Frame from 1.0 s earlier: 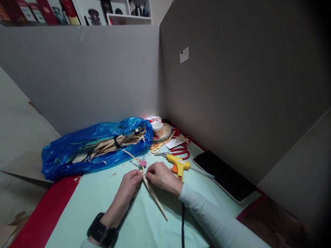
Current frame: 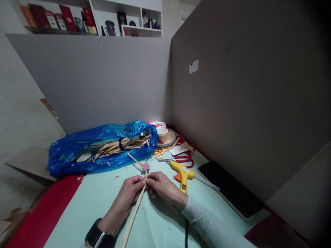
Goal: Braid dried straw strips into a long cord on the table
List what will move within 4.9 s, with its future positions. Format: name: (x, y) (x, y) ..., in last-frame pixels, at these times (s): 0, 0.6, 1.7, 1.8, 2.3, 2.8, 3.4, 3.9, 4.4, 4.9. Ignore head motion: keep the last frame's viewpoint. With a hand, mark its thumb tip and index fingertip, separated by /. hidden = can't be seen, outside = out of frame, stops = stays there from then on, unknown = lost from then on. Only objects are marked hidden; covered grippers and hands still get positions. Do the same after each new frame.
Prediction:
right hand: (164, 180)/(160, 187) (166, 182)/(163, 187) (169, 184)/(169, 189) (168, 187)/(167, 190) (167, 178)/(165, 181) (166, 180)/(167, 191) (166, 183)/(168, 192) (165, 181)/(162, 190) (169, 184)/(167, 191) (161, 201)/(159, 199)

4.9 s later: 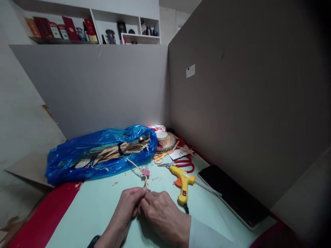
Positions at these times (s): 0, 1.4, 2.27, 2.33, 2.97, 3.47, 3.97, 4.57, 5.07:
left hand: (164, 187)/(164, 196) (168, 215)/(174, 216) (167, 188)/(162, 201) (168, 189)/(162, 203) (164, 188)/(162, 200) (164, 190)/(159, 188) (161, 193)/(159, 199) (162, 212)/(171, 208) (168, 189)/(163, 194)
right hand: (160, 209)/(158, 207) (164, 192)/(162, 199) (170, 190)/(168, 196) (170, 190)/(168, 196) (162, 196)/(164, 202) (161, 190)/(165, 201) (162, 190)/(162, 197) (162, 195)/(162, 195) (162, 194)/(162, 194)

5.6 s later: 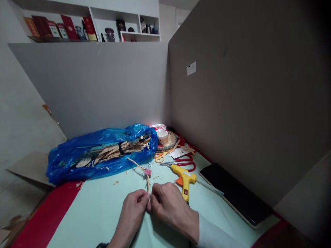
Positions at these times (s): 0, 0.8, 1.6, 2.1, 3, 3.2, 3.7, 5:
left hand: (168, 193)/(164, 205) (168, 193)/(165, 198) unknown
right hand: (168, 195)/(170, 202) (163, 190)/(163, 202) unknown

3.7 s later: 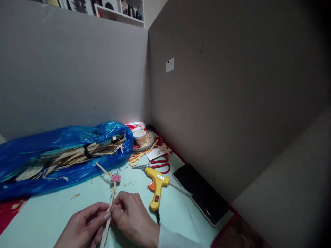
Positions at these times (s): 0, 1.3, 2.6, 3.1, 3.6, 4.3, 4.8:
braided straw cord: (113, 195) (105, 208) (102, 207) (106, 202) (107, 202) (107, 204) (106, 207)
left hand: (130, 209)/(126, 213) (130, 206)/(127, 215) (127, 212)/(127, 214) (122, 215)/(120, 228) (128, 229)/(128, 246) (130, 210)/(126, 227) (130, 213)/(127, 228)
right hand: (130, 206)/(126, 212) (129, 210)/(123, 215) (124, 210)/(124, 219) (128, 211)/(129, 227) (127, 218)/(131, 227) (128, 217)/(127, 213) (126, 234)/(123, 237)

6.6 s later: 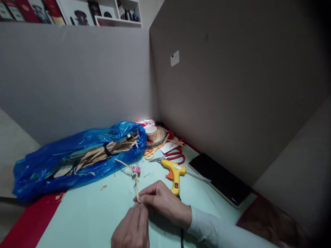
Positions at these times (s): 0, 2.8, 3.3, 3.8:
long dried straw strip: hidden (85, 160) (37, 155) (98, 175)
right hand: (154, 200)/(152, 207) (108, 154)/(108, 155) (77, 143)/(77, 146) (111, 173)/(124, 166)

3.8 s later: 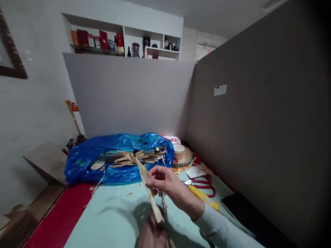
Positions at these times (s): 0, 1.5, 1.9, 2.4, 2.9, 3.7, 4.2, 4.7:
braided straw cord: hidden (168, 204) (168, 204) (167, 204) (167, 204) (165, 209) outside (170, 206)
long dried straw strip: (147, 179) (166, 214) (167, 214) (165, 214) (167, 216) (165, 223) outside (208, 244)
short straw piece: hidden hidden hidden hidden (175, 237) (209, 209) (224, 198) (224, 198)
right hand: (160, 182)/(165, 177) (191, 224)/(188, 227) (188, 222)/(188, 226) (187, 222)/(186, 226) (199, 215)/(198, 221) (212, 178)/(209, 170) (167, 214)/(161, 219) (201, 200)/(203, 212)

